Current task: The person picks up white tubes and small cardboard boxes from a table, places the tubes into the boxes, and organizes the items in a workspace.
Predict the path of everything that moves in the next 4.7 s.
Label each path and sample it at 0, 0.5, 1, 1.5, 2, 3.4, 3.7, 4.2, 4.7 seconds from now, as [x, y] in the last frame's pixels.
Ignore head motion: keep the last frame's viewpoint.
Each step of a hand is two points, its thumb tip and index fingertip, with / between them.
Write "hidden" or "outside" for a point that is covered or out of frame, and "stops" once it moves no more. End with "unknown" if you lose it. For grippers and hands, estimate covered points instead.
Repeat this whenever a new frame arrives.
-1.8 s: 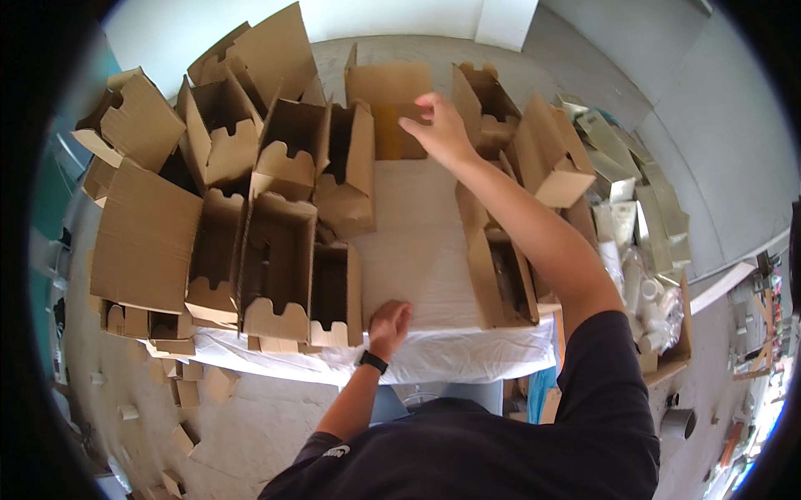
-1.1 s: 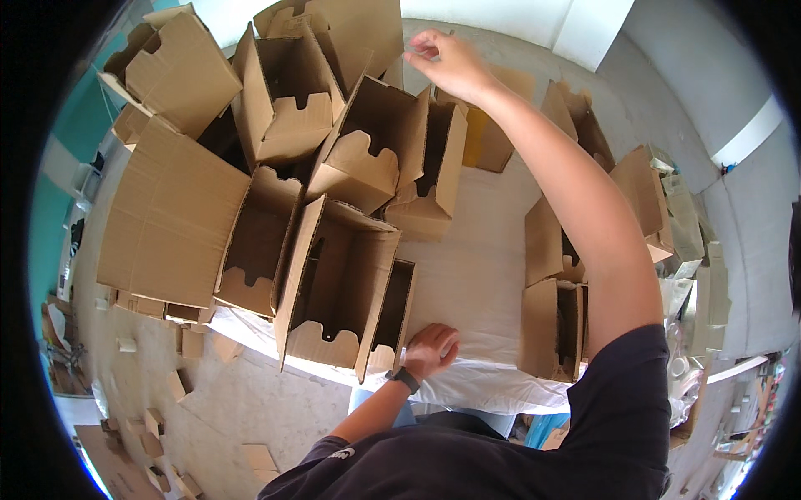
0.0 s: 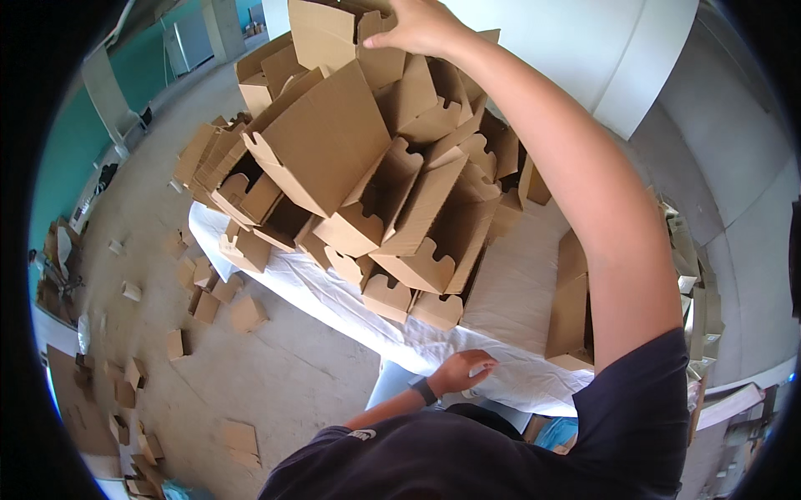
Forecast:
small brown cardboard box: [344, 37] [343, 40] [457, 51] [542, 328] [507, 327] stops
left hand: [489, 372]/[494, 365] [463, 381]/[469, 377] [464, 377]/[471, 373] [458, 363]/[461, 346] [453, 360]/[446, 322] [466, 343]/[449, 303] [471, 345]/[459, 304] [474, 340]/[477, 320] [477, 340]/[478, 321]
right hand: [369, 38]/outside [356, 20]/[361, 20] [537, 6]/[543, 10] [566, 374]/[573, 368] [532, 366]/[533, 357] [538, 378]/[541, 363] [538, 383]/[544, 364] [672, 374]/[681, 367] [682, 399]/[682, 410]

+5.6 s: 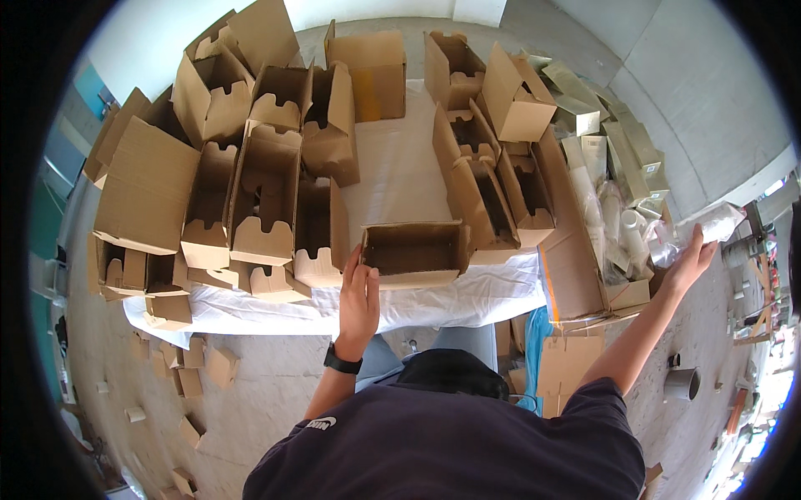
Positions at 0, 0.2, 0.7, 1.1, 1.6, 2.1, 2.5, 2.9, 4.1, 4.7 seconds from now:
small brown cardboard box: [414, 252] [413, 252] [412, 253] [406, 255] [396, 258] [409, 256] stops
white tube in clear plastic bag: [701, 230] [641, 205] [523, 189] [487, 209] [463, 214] [383, 264] [393, 261] [408, 262] stops
left hand: [379, 274]/[373, 269] [375, 271]/[373, 260] [376, 275]/[361, 249] [375, 274]/[359, 247] [377, 276]/[356, 249] [379, 275]/[355, 246] [378, 274]/[356, 245] [378, 278]/[357, 249] [376, 277]/[362, 250] [383, 274]/[366, 246]
right hand: [701, 226]/[704, 220] [648, 200]/[651, 190] [560, 179]/[530, 160] [465, 225]/[479, 186] [434, 243]/[440, 189] [409, 268]/[398, 255] [409, 254]/[395, 241] [490, 245]/[484, 236] [482, 254]/[478, 234] [450, 288]/[463, 237]

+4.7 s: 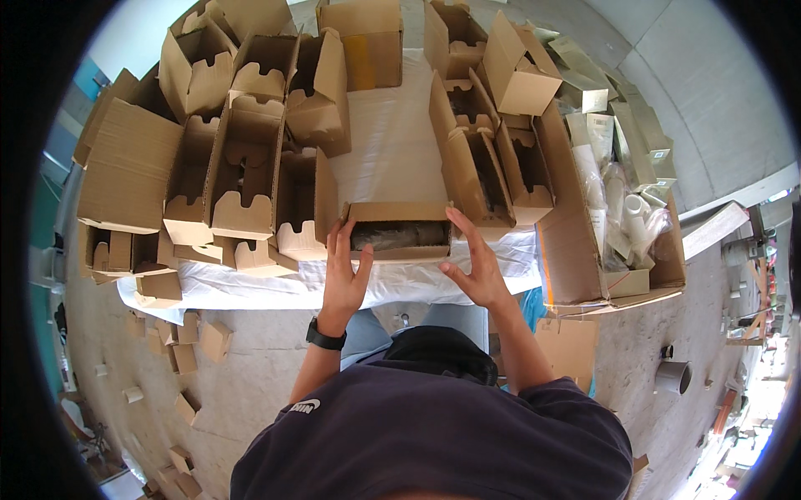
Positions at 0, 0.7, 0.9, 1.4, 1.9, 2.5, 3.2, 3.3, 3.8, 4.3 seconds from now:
left hand: [370, 248]/[353, 219] [370, 252]/[350, 216] [370, 254]/[334, 217] [374, 275]/[327, 238] [377, 273]/[332, 233] [376, 262]/[337, 233] [361, 250]/[340, 233] stops
right hand: [439, 265]/[455, 212] [425, 271]/[443, 222] [426, 263]/[443, 217] [428, 261]/[446, 216] [427, 264]/[445, 221] [439, 256]/[450, 220] [440, 250]/[452, 225] [441, 248]/[454, 224] [420, 261]/[414, 229] [427, 269]/[395, 221]

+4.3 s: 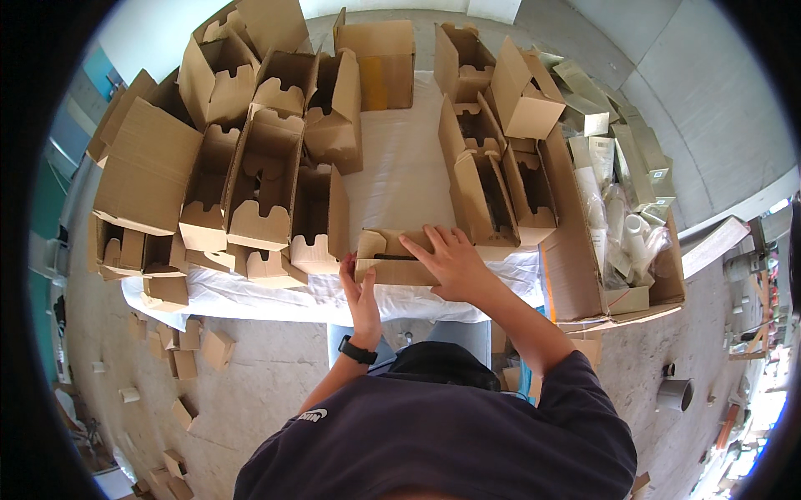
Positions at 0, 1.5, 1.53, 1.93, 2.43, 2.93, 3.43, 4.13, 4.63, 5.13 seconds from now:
small brown cardboard box: [405, 256] [407, 231] [406, 232] [408, 221] [477, 2] [479, 39] [475, 55] [474, 57] [476, 50] [476, 50]
left hand: [370, 270]/[350, 253] [385, 256]/[383, 252] [385, 256]/[383, 252] [386, 261]/[383, 254] [389, 265]/[386, 259] [393, 272]/[387, 264] [393, 271]/[386, 262] [395, 272]/[389, 263] [395, 269]/[390, 261] [382, 287]/[378, 277]
right hand: [434, 287]/[405, 239] [421, 279]/[419, 221] [420, 279]/[419, 220] [431, 256]/[431, 191] [471, 9]/outside [472, 34]/[493, 22] [474, 47]/[494, 29] [486, 62]/[483, 44] [399, 31]/[403, 20] [308, 196]/[326, 186]

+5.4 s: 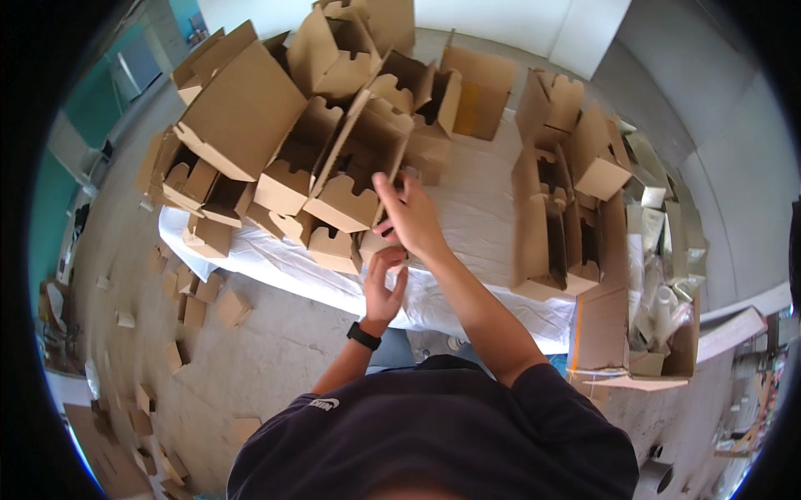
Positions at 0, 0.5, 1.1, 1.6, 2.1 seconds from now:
open brown cardboard box with notched flaps: [360, 162] [431, 144] [471, 278] [475, 269] [465, 298]
left hand: [405, 270]/[402, 258] [405, 274]/[406, 257] [387, 275]/[390, 261] [429, 295]/[415, 261] [424, 313]/[413, 281]
right hand: [381, 180]/[393, 182] [477, 205]/[478, 194] [508, 257]/[517, 259] [511, 248]/[511, 234] [501, 319]/[507, 298]

